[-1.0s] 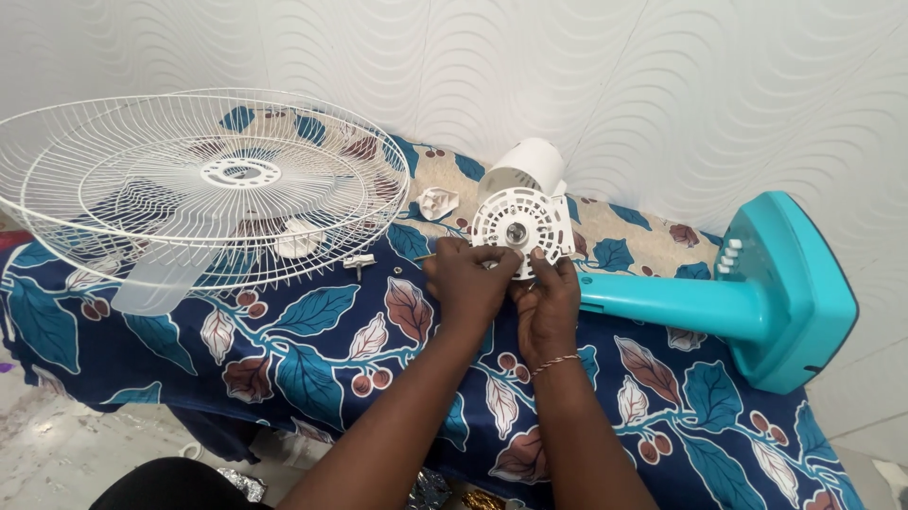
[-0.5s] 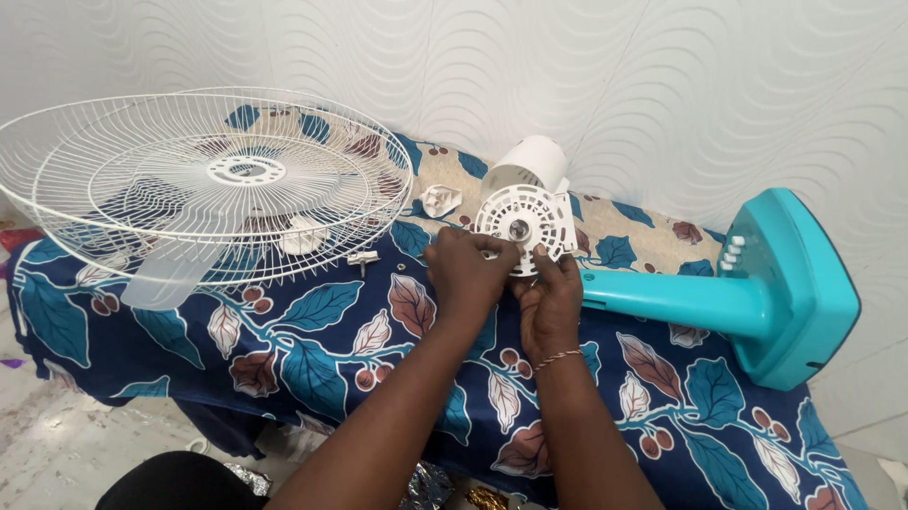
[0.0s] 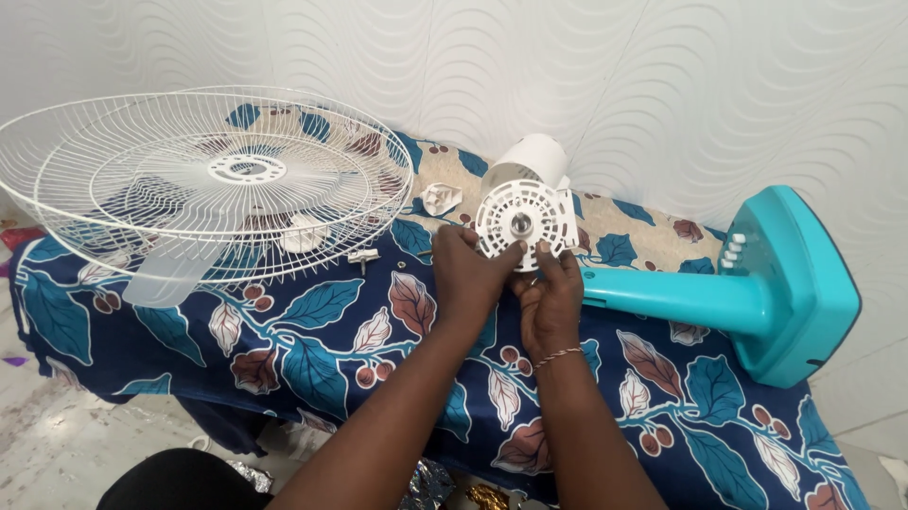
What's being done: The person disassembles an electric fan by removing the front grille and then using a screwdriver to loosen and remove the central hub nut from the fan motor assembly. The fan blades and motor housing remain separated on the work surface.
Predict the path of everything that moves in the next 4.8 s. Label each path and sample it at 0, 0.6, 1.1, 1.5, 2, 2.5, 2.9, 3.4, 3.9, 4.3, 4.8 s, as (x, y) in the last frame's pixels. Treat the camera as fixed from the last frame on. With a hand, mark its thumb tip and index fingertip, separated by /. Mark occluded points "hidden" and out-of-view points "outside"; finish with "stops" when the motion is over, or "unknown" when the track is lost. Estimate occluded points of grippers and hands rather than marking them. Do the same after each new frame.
fan motor with round white slotted faceplate: (524, 225) (534, 211) (529, 213) (530, 216) stops
yellow-handled screwdriver: hidden hidden hidden hidden hidden hidden (538, 303) (544, 316) (598, 270) (571, 247) (557, 241)
left hand: (522, 247)/(473, 241) (532, 233)/(471, 229) (530, 236)/(494, 225) (532, 237)/(513, 222) stops
right hand: (543, 247)/(543, 236) (560, 240)/(546, 230) (555, 242)/(546, 228) (561, 244)/(545, 232) (558, 247)/(541, 239) (547, 266)/(557, 265) (552, 322)/(567, 312) (555, 334)/(566, 316) (619, 270)/(619, 262) (595, 250)/(597, 235) (563, 240)/(573, 220)

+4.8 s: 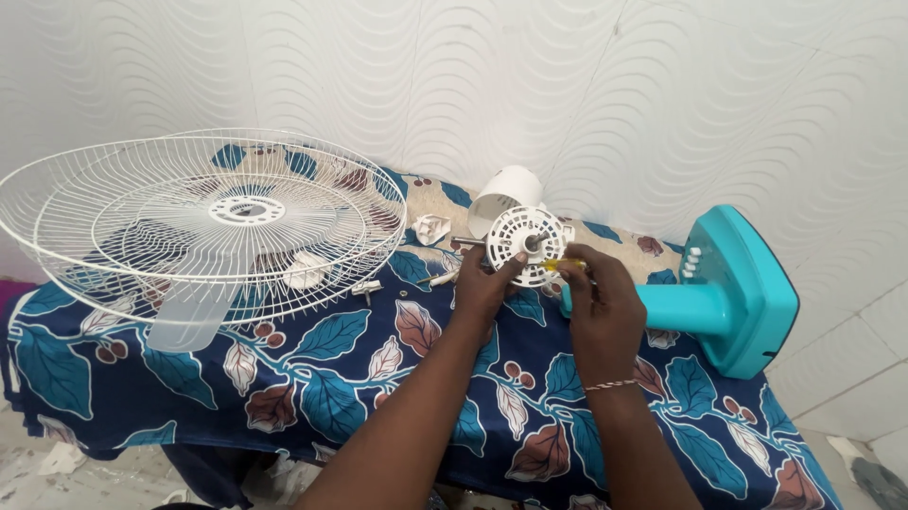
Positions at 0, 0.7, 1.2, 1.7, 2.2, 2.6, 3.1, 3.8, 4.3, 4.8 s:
yellow-handled screwdriver: (559, 265) (537, 257) (532, 261) (542, 261) (549, 267) (540, 262) (540, 260) (547, 257) (544, 260) (542, 264)
right hand: (565, 264)/(571, 247) (539, 265)/(533, 229) (532, 252)/(548, 247) (543, 254)/(557, 254) (552, 273)/(567, 269) (546, 257)/(566, 269) (545, 266)/(553, 257) (552, 257)/(556, 247) (531, 260)/(549, 259) (548, 269)/(558, 257)

